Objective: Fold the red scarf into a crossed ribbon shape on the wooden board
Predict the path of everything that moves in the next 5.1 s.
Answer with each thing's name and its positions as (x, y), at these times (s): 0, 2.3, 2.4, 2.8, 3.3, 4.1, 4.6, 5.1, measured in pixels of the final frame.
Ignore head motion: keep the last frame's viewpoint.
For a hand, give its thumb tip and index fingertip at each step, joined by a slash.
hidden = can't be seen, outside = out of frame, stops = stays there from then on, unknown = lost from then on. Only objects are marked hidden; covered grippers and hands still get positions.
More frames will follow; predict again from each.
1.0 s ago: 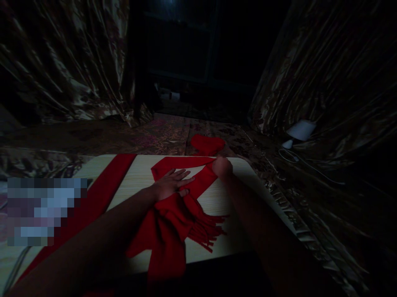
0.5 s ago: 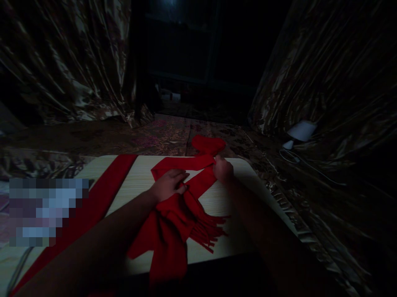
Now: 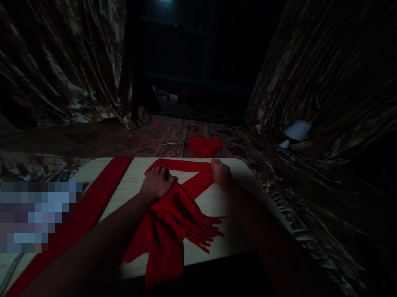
red fringed scarf: (177, 205) (188, 198) (190, 195) (187, 194) (190, 190) stops
right hand: (216, 167)/(213, 165) (210, 196)/(195, 181) (215, 187)/(205, 176) (205, 202)/(198, 198) (251, 166)/(255, 163) (219, 193)/(215, 190) (220, 194)/(225, 190) (240, 191)/(236, 184)

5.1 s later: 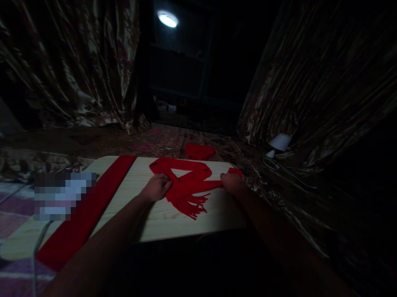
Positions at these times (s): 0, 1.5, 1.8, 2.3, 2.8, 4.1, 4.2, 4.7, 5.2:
left hand: (172, 182)/(171, 187) (173, 182)/(171, 186) (173, 182)/(170, 187) (172, 182)/(172, 181) (171, 182)/(172, 181) (170, 180)/(169, 183) (170, 180)/(169, 182) (173, 183)/(171, 182) (180, 196)/(187, 184)
right hand: (226, 187)/(223, 182) (225, 188)/(225, 184) (181, 215)/(189, 202) (178, 214)/(177, 213) (175, 219)/(172, 209) (187, 218)/(182, 218) (188, 218)/(183, 219) (189, 215)/(187, 216) (200, 198)/(197, 193)

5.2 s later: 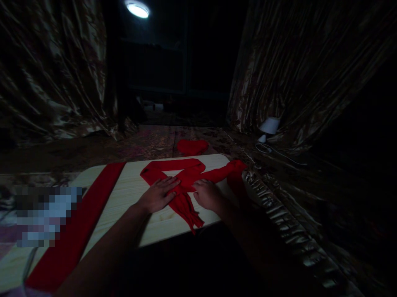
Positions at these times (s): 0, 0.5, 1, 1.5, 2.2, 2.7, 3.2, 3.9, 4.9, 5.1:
red fringed scarf: (184, 181) (186, 182) (185, 183) (186, 182) (185, 184) (185, 183) (181, 186) (176, 189) stops
left hand: (175, 194)/(180, 182) (176, 197)/(181, 184) (176, 197)/(180, 185) (177, 197)/(180, 184) (175, 193)/(176, 176) (176, 195)/(180, 183) (177, 195)/(178, 179) (170, 176)/(166, 176) (167, 173)/(155, 174) (166, 174)/(154, 176)
right hand: (195, 193)/(192, 188) (219, 179)/(225, 171) (243, 172)/(249, 166) (257, 166)/(258, 167) (194, 197)/(191, 178) (205, 187)/(204, 176) (186, 173)/(188, 171) (178, 178)/(181, 168) (181, 176)/(191, 167) (182, 178)/(191, 168)

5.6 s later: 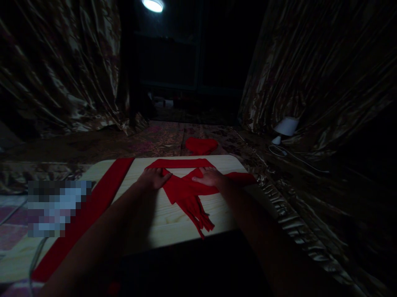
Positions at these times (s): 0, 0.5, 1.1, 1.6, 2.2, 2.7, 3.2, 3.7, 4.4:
red fringed scarf: (184, 187) (190, 179) (186, 183) (181, 191) (183, 190) (190, 186) stops
left hand: (171, 174)/(162, 174) (170, 175)/(163, 172) (170, 175)/(163, 171) (170, 175)/(163, 172) (170, 175)/(162, 174) (182, 196)/(186, 182) (183, 213)/(190, 190) (181, 209)/(188, 189) (180, 208)/(189, 188)
right hand: (192, 179)/(200, 168) (172, 199)/(169, 197) (171, 209)/(173, 210) (181, 182)/(187, 177) (190, 172)/(198, 171) (197, 197)/(195, 188) (210, 192)/(201, 191) (202, 193)/(201, 190) (198, 195)/(200, 188)

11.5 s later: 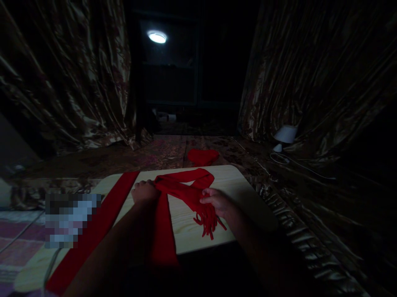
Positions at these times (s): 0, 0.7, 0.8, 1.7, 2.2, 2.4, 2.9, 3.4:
right hand: (201, 203)/(203, 194) (203, 209)/(205, 202) (204, 210)/(205, 202) (199, 200)/(202, 195) (199, 200)/(201, 195) (198, 201)/(200, 196) (197, 202)/(198, 198) (199, 202)/(195, 191)

